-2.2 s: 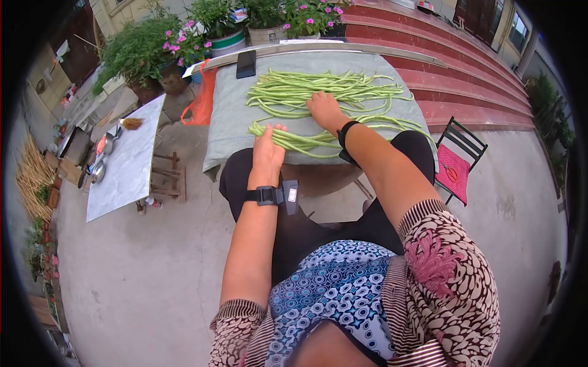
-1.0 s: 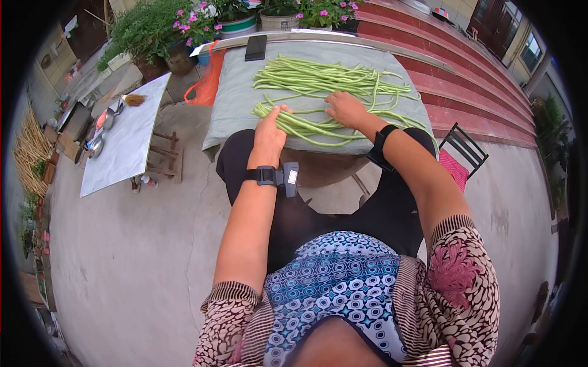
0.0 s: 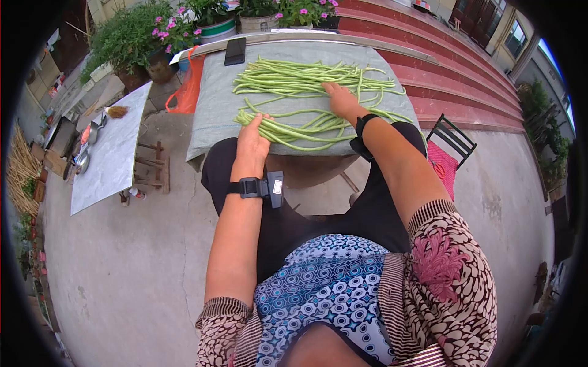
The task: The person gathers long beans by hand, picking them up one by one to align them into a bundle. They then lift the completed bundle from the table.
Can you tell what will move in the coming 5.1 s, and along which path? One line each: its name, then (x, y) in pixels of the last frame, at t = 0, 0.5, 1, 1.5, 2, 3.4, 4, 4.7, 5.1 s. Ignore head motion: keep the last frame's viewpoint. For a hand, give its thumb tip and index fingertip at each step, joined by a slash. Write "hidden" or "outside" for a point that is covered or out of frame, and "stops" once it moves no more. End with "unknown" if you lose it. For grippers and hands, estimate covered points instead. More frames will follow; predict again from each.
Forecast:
bundle of long green beans: (305, 132) (304, 131) (303, 131) (302, 126) (301, 128) (325, 108) (332, 92) (308, 112) (301, 109)
left hand: (258, 113)/(258, 113) (259, 113)/(260, 113) (259, 113)/(260, 111) (252, 112)/(255, 109) (253, 111)/(259, 107) (268, 91)/(273, 86) (243, 94)/(255, 88) (246, 118)/(245, 117) (258, 123)/(260, 124)
right hand: (335, 97)/(329, 90) (321, 101)/(324, 93) (321, 74)/(322, 69) (330, 124)/(323, 117) (336, 135)/(330, 127) (352, 94)/(338, 97) (418, 67)/(405, 69) (332, 113)/(330, 111) (318, 121)/(316, 112)

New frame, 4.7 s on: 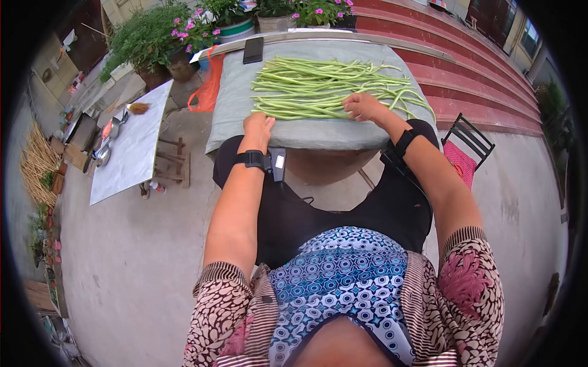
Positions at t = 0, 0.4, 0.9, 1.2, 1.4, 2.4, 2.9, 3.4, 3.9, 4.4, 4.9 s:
bundle of long green beans: (323, 106) (316, 103) (319, 126) (318, 130) (322, 134) (321, 130) (326, 126) (322, 132) (321, 135) (320, 137) (316, 136)
left hand: (264, 112)/(263, 112) (275, 116)/(277, 117) (274, 101)/(283, 104) (270, 114)/(277, 115) (275, 118)/(280, 118) (280, 106)/(287, 107) (260, 116)/(270, 113) (264, 123)/(270, 121) (271, 122)/(277, 122) (276, 119)/(280, 119) (275, 111)/(281, 108)
right hand: (347, 107)/(345, 106) (333, 115)/(331, 106) (332, 131)/(330, 126) (333, 125)/(332, 120) (332, 120)/(332, 115) (330, 125)/(327, 120) (369, 100)/(365, 98) (392, 92)/(384, 85) (326, 110)/(321, 104) (324, 112)/(324, 106) (318, 127)/(318, 121)

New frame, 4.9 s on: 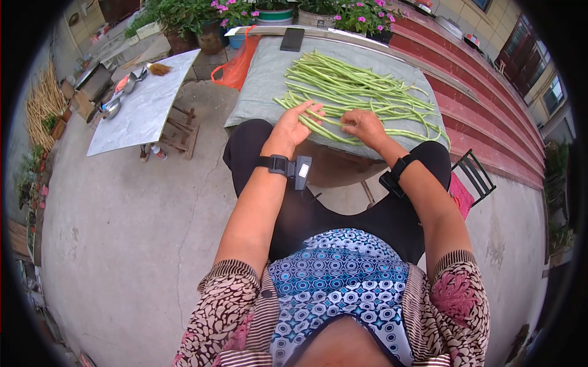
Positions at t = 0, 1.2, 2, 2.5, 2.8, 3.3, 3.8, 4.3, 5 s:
left hand: (308, 103)/(313, 101) (303, 104)/(308, 101) (302, 112)/(304, 112) (300, 105)/(305, 103) (301, 104)/(305, 102) (299, 113)/(303, 114) (300, 109)/(302, 110) (300, 101)/(306, 101) (293, 111)/(298, 112)
right hand: (345, 129)/(346, 123) (346, 122)/(346, 120) (348, 119)/(347, 113) (349, 124)/(347, 118) (344, 126)/(342, 122) (344, 121)/(344, 116) (347, 117)/(345, 111) (344, 128)/(342, 121) (340, 118)/(342, 109)

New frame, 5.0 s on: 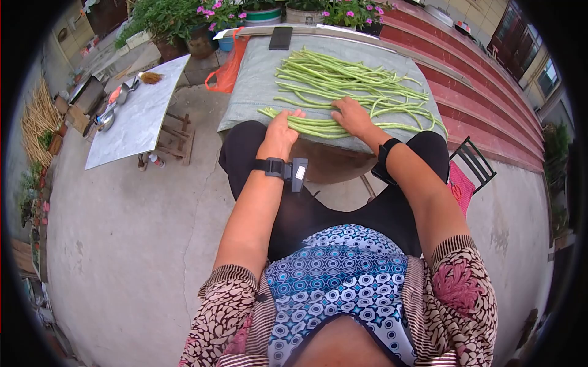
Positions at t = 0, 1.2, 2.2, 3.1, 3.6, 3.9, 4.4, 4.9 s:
left hand: (285, 111)/(290, 111) (292, 103)/(293, 99) (291, 109)/(291, 110) (292, 108)/(293, 110) (292, 105)/(297, 103) (294, 100)/(298, 99) (296, 109)/(294, 108) (294, 109)/(294, 108)

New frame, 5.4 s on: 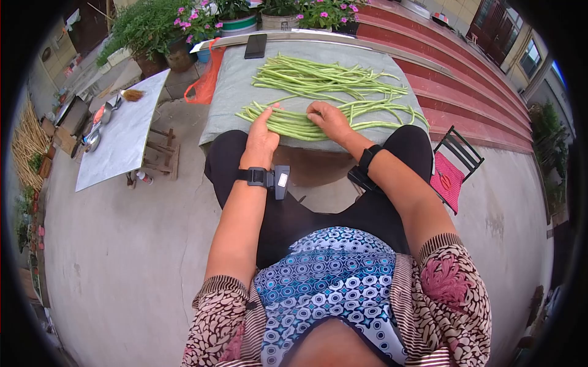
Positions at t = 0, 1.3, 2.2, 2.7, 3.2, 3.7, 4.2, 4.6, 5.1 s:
bundle of long green beans: (311, 128) (353, 107) (328, 102) (323, 98) (320, 95) (312, 100) (314, 135) (316, 138) (315, 127)
left hand: (269, 107)/(274, 105) (278, 92)/(284, 92) (265, 85)/(267, 84) (261, 82)/(263, 81) (254, 81)/(258, 82) (222, 99)/(229, 97) (244, 111)/(247, 110) (252, 111)/(257, 112) (253, 104)/(260, 102)
right hand: (310, 116)/(311, 113) (419, 88)/(410, 87) (386, 96)/(385, 97) (356, 107)/(352, 105) (335, 115)/(331, 106) (365, 100)/(366, 98) (356, 109)/(348, 95) (336, 106)/(332, 100) (334, 118)/(329, 113)

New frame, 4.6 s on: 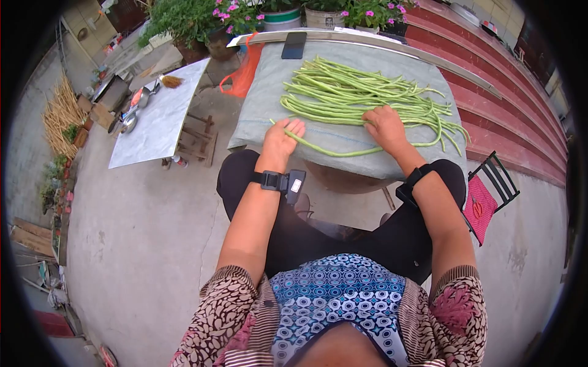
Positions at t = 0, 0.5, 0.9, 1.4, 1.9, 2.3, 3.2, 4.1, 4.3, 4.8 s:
bundle of long green beans: (347, 154) (344, 146) (344, 147) (342, 150) (344, 150) (340, 147) (353, 140) (346, 142) stops
right hand: (370, 125)/(367, 118) (365, 141)/(361, 134) (367, 145)/(363, 139) (365, 133)/(365, 124) (359, 134)/(357, 129) (355, 143)/(351, 140) (367, 151)/(367, 142) (356, 120)/(351, 109) (357, 114)/(357, 108) (360, 122)/(360, 114)

